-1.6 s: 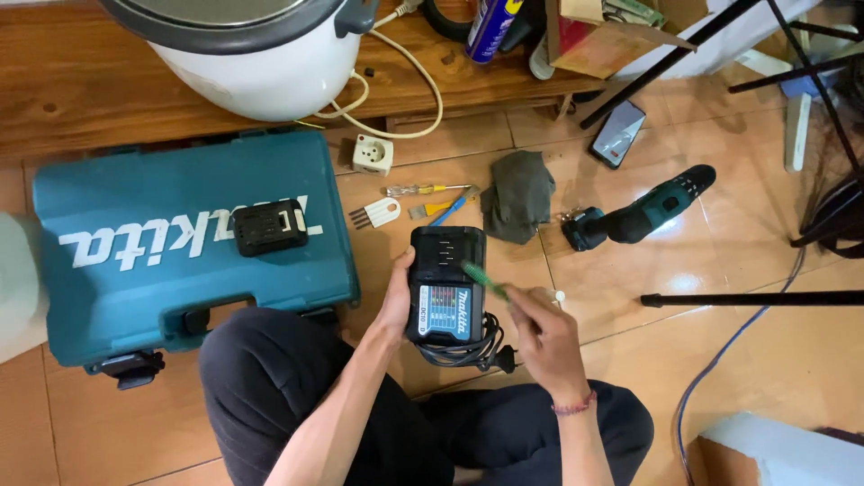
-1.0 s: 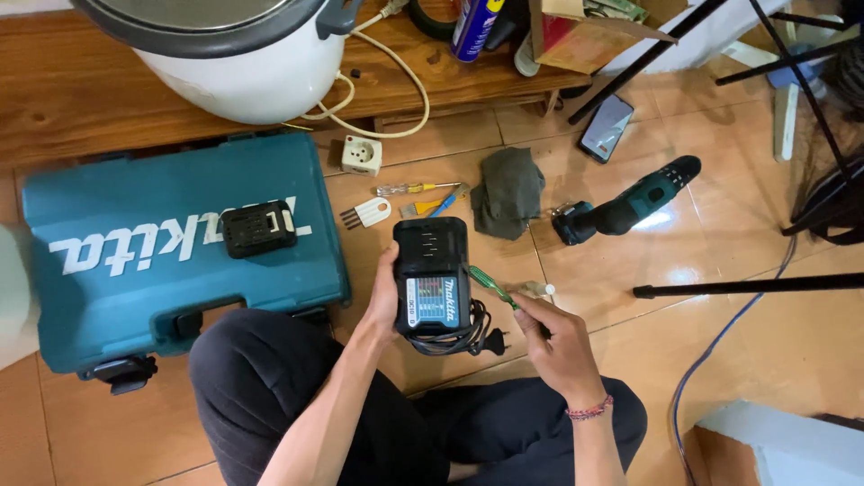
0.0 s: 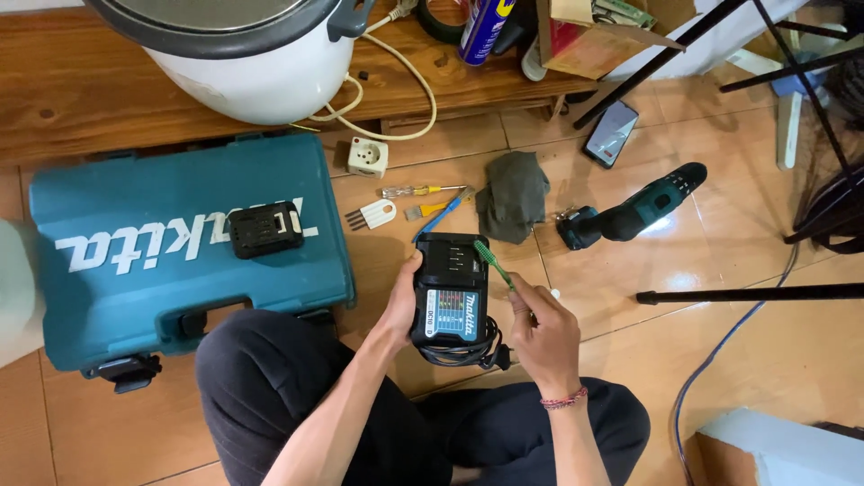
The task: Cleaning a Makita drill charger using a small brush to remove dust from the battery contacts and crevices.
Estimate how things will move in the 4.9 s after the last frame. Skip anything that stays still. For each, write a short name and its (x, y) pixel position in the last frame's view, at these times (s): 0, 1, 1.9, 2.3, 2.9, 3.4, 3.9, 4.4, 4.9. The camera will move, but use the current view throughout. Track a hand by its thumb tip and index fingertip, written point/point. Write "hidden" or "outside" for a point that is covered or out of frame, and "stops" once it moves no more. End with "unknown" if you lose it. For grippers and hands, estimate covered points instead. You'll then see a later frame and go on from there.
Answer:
black Makita battery charger: (451, 290) (452, 291) (447, 288) (449, 288) (452, 294) (451, 293) (449, 294) (455, 308) (456, 305)
green toothbrush: (505, 275) (503, 269) (493, 289) (490, 280) (508, 276) (515, 284) (501, 284) (535, 282) (537, 280)
left hand: (422, 247)/(434, 263) (421, 249)/(432, 262) (406, 255)/(434, 263) (407, 257)/(437, 267) (410, 258)/(438, 268) (409, 260)/(434, 265) (411, 259)/(440, 270) (424, 265)/(451, 283) (423, 263)/(446, 276)
right hand: (517, 289)/(505, 275) (514, 285)/(507, 272) (500, 309)/(495, 288) (493, 304)/(493, 281) (507, 299)/(508, 279) (517, 307)/(514, 291) (519, 319)/(502, 278) (548, 295)/(533, 279) (547, 291)/(532, 275)

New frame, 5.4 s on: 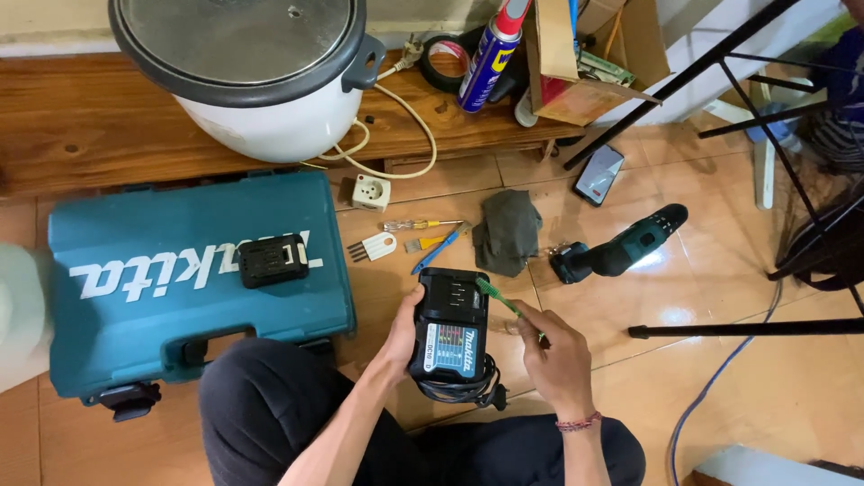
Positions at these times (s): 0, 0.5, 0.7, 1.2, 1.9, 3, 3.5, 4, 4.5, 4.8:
green toothbrush: (512, 308) (493, 310) (490, 318) (493, 316) (489, 318) (494, 312) (513, 306) (496, 308) stops
left hand: (416, 291)/(438, 301) (409, 289)/(433, 295) (414, 289)/(433, 300) (423, 292)/(443, 304) (418, 292)/(435, 303) (420, 290)/(438, 317) (412, 286)/(430, 293) (433, 285)/(434, 283) (417, 289)/(434, 304) (425, 292)/(440, 304)
right hand: (522, 324)/(514, 305) (501, 328)/(494, 311) (500, 334)/(493, 316) (508, 330)/(498, 316) (505, 331)/(496, 319) (508, 328)/(501, 313) (531, 326)/(523, 309) (509, 319)/(503, 310) stops

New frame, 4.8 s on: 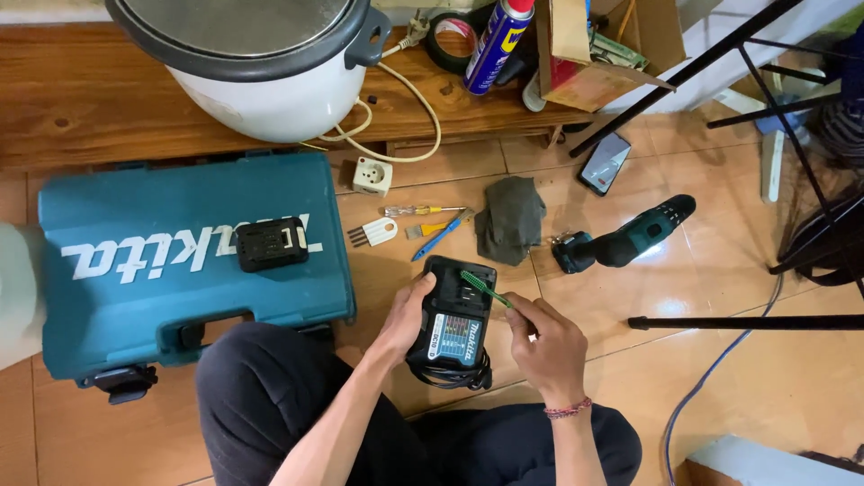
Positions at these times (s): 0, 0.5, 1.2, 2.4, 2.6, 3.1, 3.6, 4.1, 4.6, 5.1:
black Makita battery charger: (454, 313) (451, 312) (448, 310) (450, 311) (440, 302) (435, 294) (434, 291) (432, 286) (422, 279) (416, 277)
green toothbrush: (499, 298) (498, 301) (507, 303) (507, 300) (496, 314) (487, 318) (476, 321) (471, 329) (457, 340) (482, 336)
left hand: (428, 279)/(443, 292) (426, 279)/(439, 292) (414, 274)/(435, 287) (415, 275)/(433, 287) (401, 271)/(427, 282) (395, 270)/(420, 278) (394, 270)/(419, 275) (389, 269)/(417, 270) (376, 269)/(410, 262) (371, 270)/(406, 261)
right hand: (513, 314)/(506, 298) (502, 310)/(505, 302) (506, 315)/(511, 306) (511, 314)/(510, 303) (496, 327)/(499, 317) (491, 331)/(493, 319) (478, 333)/(490, 324) (470, 341)/(474, 339) (461, 357)/(468, 351) (479, 352)/(488, 352)

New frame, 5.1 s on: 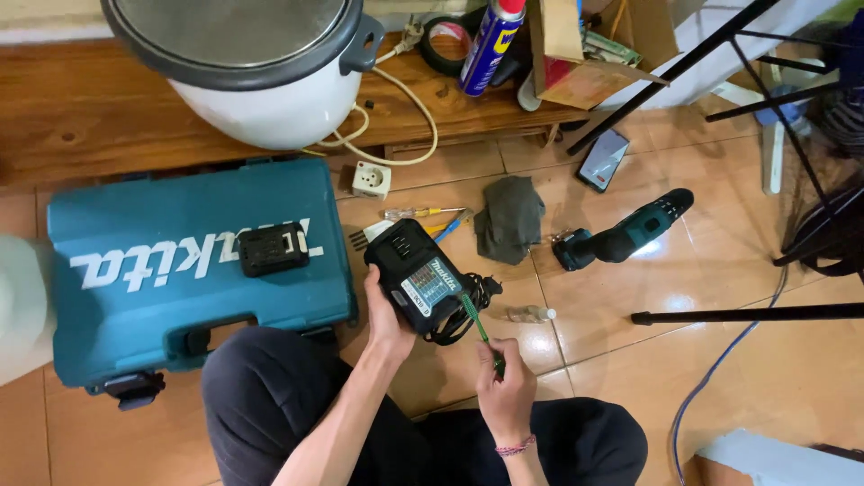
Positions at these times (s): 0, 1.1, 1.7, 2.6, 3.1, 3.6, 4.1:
black Makita battery charger: (416, 275) (443, 288) (452, 292) (432, 276) (420, 271) (430, 279) (436, 283)
green toothbrush: (482, 332) (491, 329) (495, 296) (492, 319) (478, 317) (456, 327) (465, 321)
left hand: (370, 269)/(406, 261) (404, 273)/(427, 270) (422, 295)/(441, 267) (454, 316)/(447, 290) (445, 306)/(436, 282) (461, 315)/(428, 274) (465, 328)/(428, 264)
right hand: (479, 348)/(488, 348) (480, 338)/(488, 336) (443, 348)/(489, 289) (492, 334)/(490, 318) (482, 336)/(478, 318) (460, 345)/(464, 324) (464, 337)/(464, 323)

